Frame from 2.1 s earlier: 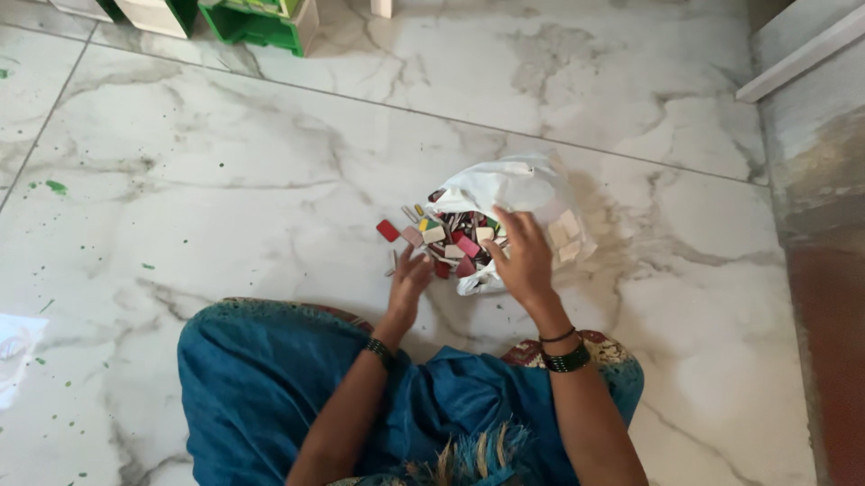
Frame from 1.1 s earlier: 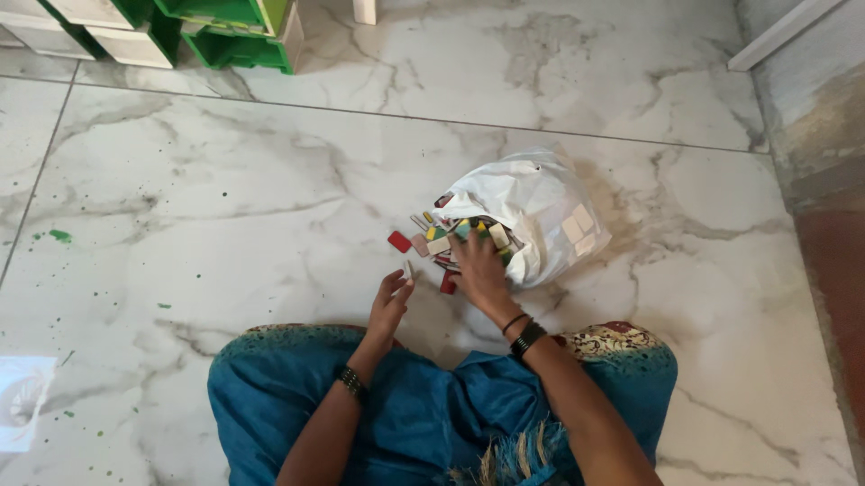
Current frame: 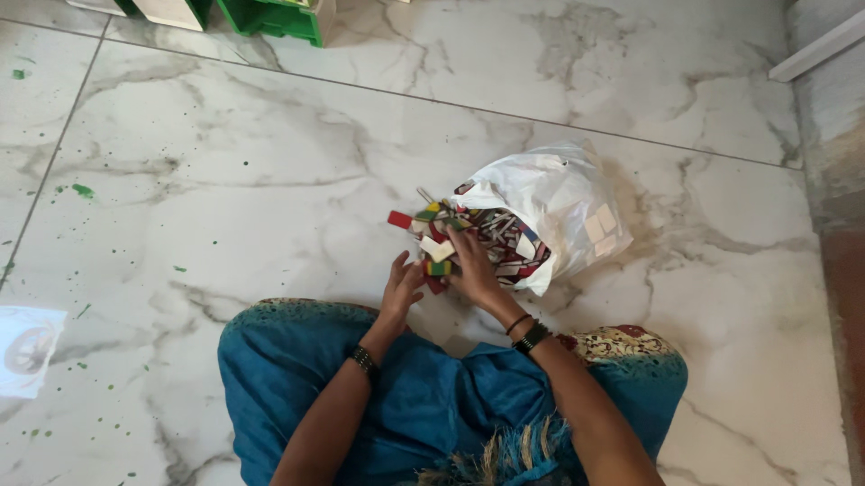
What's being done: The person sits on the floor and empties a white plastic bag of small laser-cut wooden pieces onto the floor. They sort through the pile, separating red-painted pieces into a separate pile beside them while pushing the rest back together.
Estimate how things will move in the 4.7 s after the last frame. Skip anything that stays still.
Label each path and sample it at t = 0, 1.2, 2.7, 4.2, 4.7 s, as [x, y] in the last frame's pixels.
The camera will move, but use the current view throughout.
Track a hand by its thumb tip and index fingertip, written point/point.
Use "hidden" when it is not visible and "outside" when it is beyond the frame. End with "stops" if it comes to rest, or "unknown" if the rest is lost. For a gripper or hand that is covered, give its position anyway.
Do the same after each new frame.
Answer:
left hand: [418, 260]/[408, 250] [404, 253]/[408, 247] stops
right hand: [446, 278]/[450, 226] [517, 243]/[521, 212] [529, 244]/[528, 217] [498, 238]/[491, 229] [506, 250]/[504, 218]

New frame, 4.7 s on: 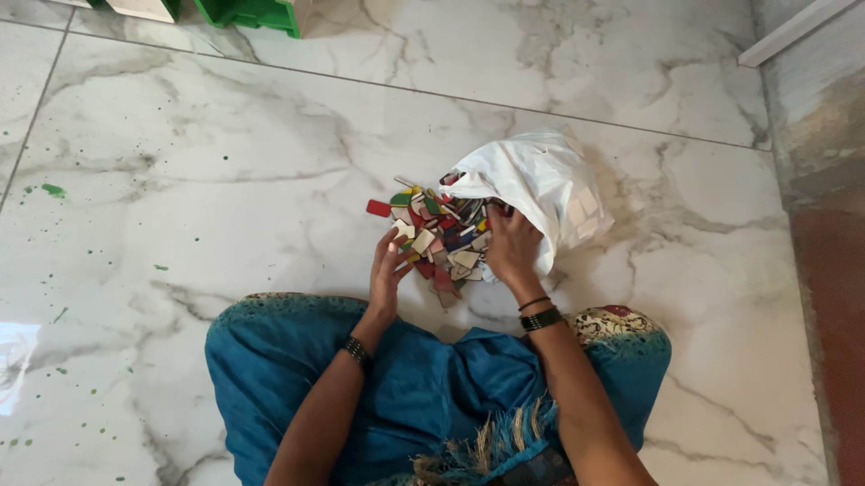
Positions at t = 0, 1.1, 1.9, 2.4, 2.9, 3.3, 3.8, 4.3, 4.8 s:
white plastic bag: [541, 182] [528, 190] [451, 203] [447, 213] [452, 218] [452, 218] [452, 213] [483, 202] [494, 183]
pile of mixed-color wooden pieces: [441, 238] [475, 236] [441, 250] stops
left hand: [391, 244]/[396, 229] [453, 243]/[464, 237] [409, 244]/[412, 235] [396, 238]/[383, 229] [402, 250]/[385, 236] [513, 268]/[519, 245] [509, 266]/[512, 262] [447, 182]/[449, 177] [438, 117]/[436, 113]
right hand: [492, 239]/[489, 207] [591, 180]/[586, 185] [450, 253]/[456, 229] [503, 243]/[490, 225] [521, 206]/[514, 206] [528, 174]/[520, 159] [521, 169]/[514, 170] [547, 139]/[546, 140] [576, 148]/[582, 119]

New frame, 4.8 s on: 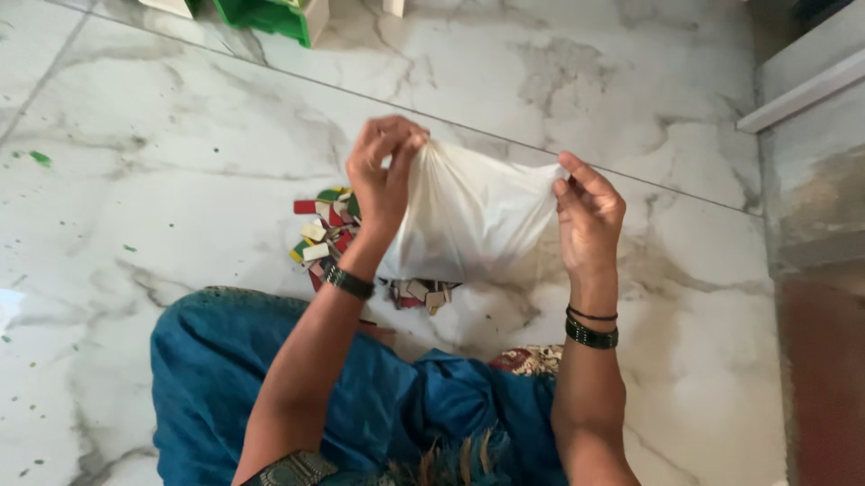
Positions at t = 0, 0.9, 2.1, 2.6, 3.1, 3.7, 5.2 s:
white plastic bag: [470, 209] [464, 150] [475, 150] [477, 142] [479, 142] [472, 195] [460, 187]
left hand: [421, 137]/[419, 133] [401, 67]/[400, 67] [419, 41]/[420, 43] [390, 24]/[396, 23] [425, 38]/[431, 29] [410, 145]/[411, 132] [352, 199]/[365, 189]
right hand: [558, 186]/[567, 159] [568, 138]/[584, 106] [599, 112]/[616, 76] [605, 85]/[622, 47] [619, 94]/[642, 53] [494, 137]/[505, 136] [520, 145]/[533, 122]

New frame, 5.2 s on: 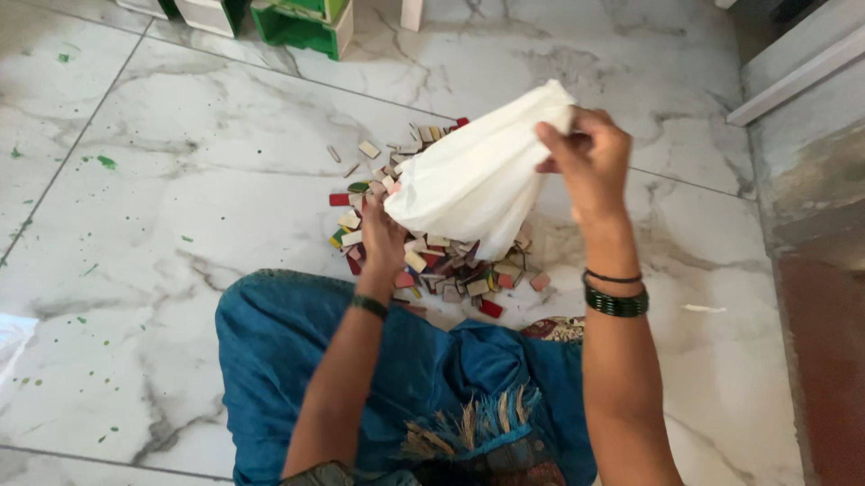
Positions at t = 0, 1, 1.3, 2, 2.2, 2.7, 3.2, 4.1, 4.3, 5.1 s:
white plastic bag: [484, 173] [495, 147] [516, 119] [759, 178] [691, 232] [669, 230] stops
pile of mixed-color wooden pieces: [435, 250] [435, 250] [435, 250] [435, 250] [435, 250] [437, 220] [421, 216] [435, 188] [435, 190] [438, 196]
left hand: [378, 194]/[390, 186] [435, 226]/[440, 230] [439, 240]/[443, 241] [510, 362]/[533, 348] [515, 358]/[540, 343] [472, 327]/[489, 313] [417, 305]/[423, 280] [425, 266]/[431, 229] [430, 271]/[431, 232] [434, 331]/[453, 315]
right hand: [540, 128]/[550, 110] [569, 81]/[586, 62] [660, 104]/[658, 67] [754, 210]/[815, 198] [608, 223]/[645, 224] [509, 288]/[529, 277] [478, 297]/[509, 249] [452, 265]/[506, 225] [459, 265]/[505, 227] [449, 295]/[436, 278]

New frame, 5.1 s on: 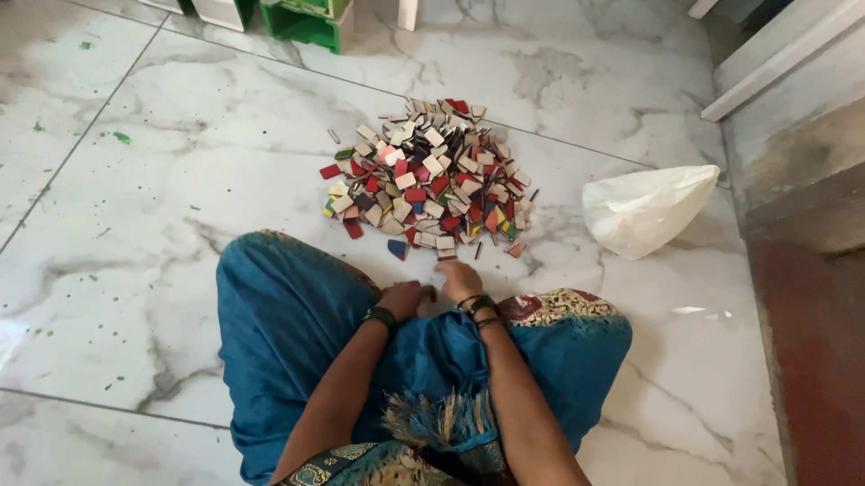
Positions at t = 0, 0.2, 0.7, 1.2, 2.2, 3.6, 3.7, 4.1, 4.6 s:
bunch of red wooden pieces: hidden hidden hidden hidden hidden [368, 214] [373, 213] [373, 211] [300, 199]
left hand: [427, 310]/[445, 295] [414, 315]/[425, 278] [404, 265]/[403, 259] [386, 226]/[386, 214] [369, 229]/[352, 199] [358, 211]/[369, 204] [356, 208]/[374, 202] [373, 216]/[377, 205] [297, 202]/[296, 195]
right hand: [441, 275]/[429, 259] [420, 292]/[422, 274] [389, 302]/[380, 300] [432, 235]/[424, 229] [444, 248]/[444, 232] [414, 179]/[412, 173] [411, 184]/[405, 181] [389, 192]/[381, 187] [352, 183]/[343, 179]

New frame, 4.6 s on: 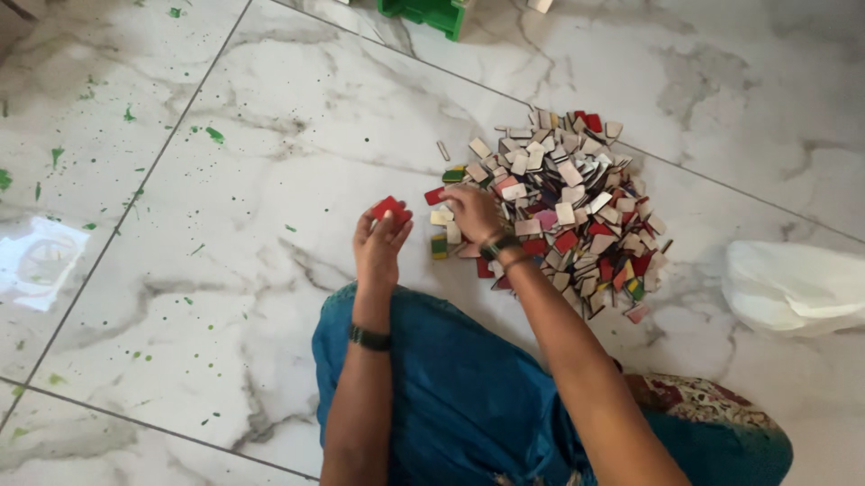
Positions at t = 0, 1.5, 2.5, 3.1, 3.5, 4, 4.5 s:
bunch of red wooden pieces: [391, 212] [426, 222] [368, 189] [335, 209] stops
left hand: [386, 213]/[384, 203] [424, 216]/[420, 204] [381, 184]/[363, 178] [405, 208]/[396, 179] [470, 242]/[469, 231] [464, 237]/[481, 239] [452, 236]/[481, 239]
right hand: [447, 197]/[438, 190] [462, 243]/[454, 221] [506, 253]/[502, 244] [474, 273]/[474, 264] [484, 276]/[480, 263] [519, 250]/[509, 237] [494, 265]/[511, 232]

